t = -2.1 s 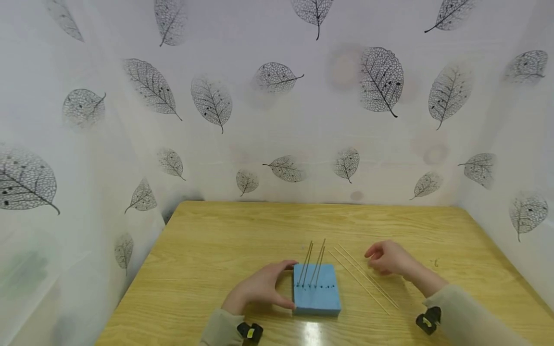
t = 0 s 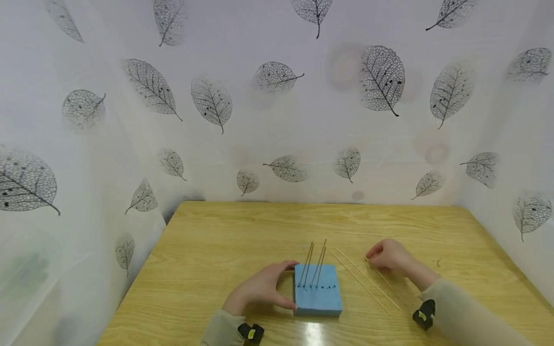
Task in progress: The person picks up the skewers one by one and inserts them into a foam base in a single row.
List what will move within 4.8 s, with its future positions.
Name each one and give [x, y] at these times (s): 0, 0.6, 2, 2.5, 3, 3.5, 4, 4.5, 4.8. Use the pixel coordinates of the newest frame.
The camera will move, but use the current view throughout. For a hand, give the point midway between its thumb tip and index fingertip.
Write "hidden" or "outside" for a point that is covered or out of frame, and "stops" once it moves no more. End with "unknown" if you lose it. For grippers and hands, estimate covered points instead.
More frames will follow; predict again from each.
thin bamboo skewer: [378, 272] [379, 251] [331, 259] [329, 260] [327, 263] [323, 268] stops
right hand: [370, 263] [374, 239] [329, 263] [328, 264] [325, 268] [328, 269] [354, 254] [363, 256] [364, 259]

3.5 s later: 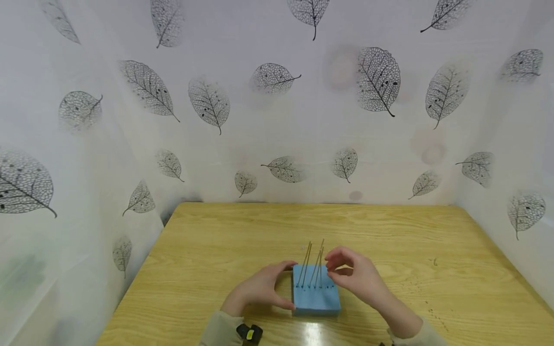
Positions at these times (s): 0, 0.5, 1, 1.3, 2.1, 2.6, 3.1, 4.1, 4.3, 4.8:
thin bamboo skewer: [366, 278] [366, 278] [366, 278] [366, 278] [366, 278] [366, 278] [367, 276] [376, 274] [377, 268] [365, 239]
right hand: [326, 269] [352, 254] [361, 256] [361, 259] [360, 267] [359, 270] [362, 269] [364, 256] [368, 249] [362, 241]

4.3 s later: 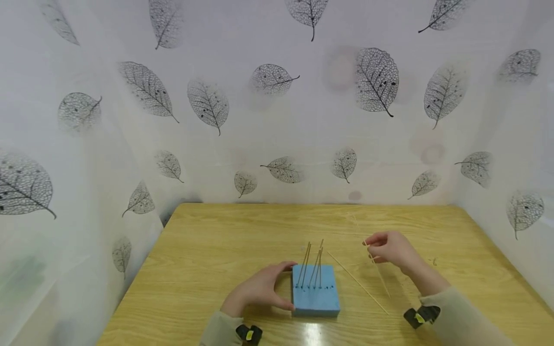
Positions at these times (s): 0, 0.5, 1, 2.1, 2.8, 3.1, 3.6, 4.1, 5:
thin bamboo skewer: [377, 268] [364, 239] [341, 255] [332, 271] stops
thin bamboo skewer: [357, 283] [357, 283] [357, 283] [357, 283] [357, 283] [357, 283] [357, 283] [359, 281] [371, 272]
right hand: [367, 249] [361, 241] [339, 259] [335, 267] [349, 260] [352, 264] [350, 270] [353, 272] [360, 255]

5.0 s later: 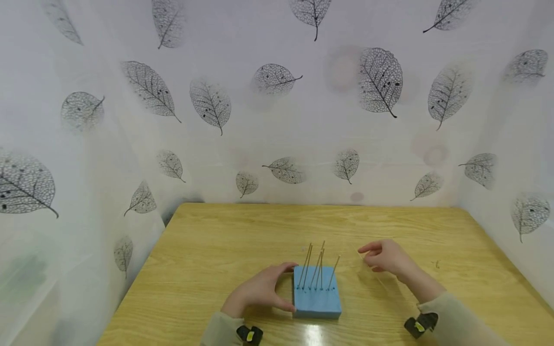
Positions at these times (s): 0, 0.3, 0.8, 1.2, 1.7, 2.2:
thin bamboo skewer: [373, 274] [374, 262] [359, 250] [348, 256] [345, 258] [340, 263]
right hand: [362, 257] [366, 249] [356, 249] [345, 256] [342, 258] [338, 266]

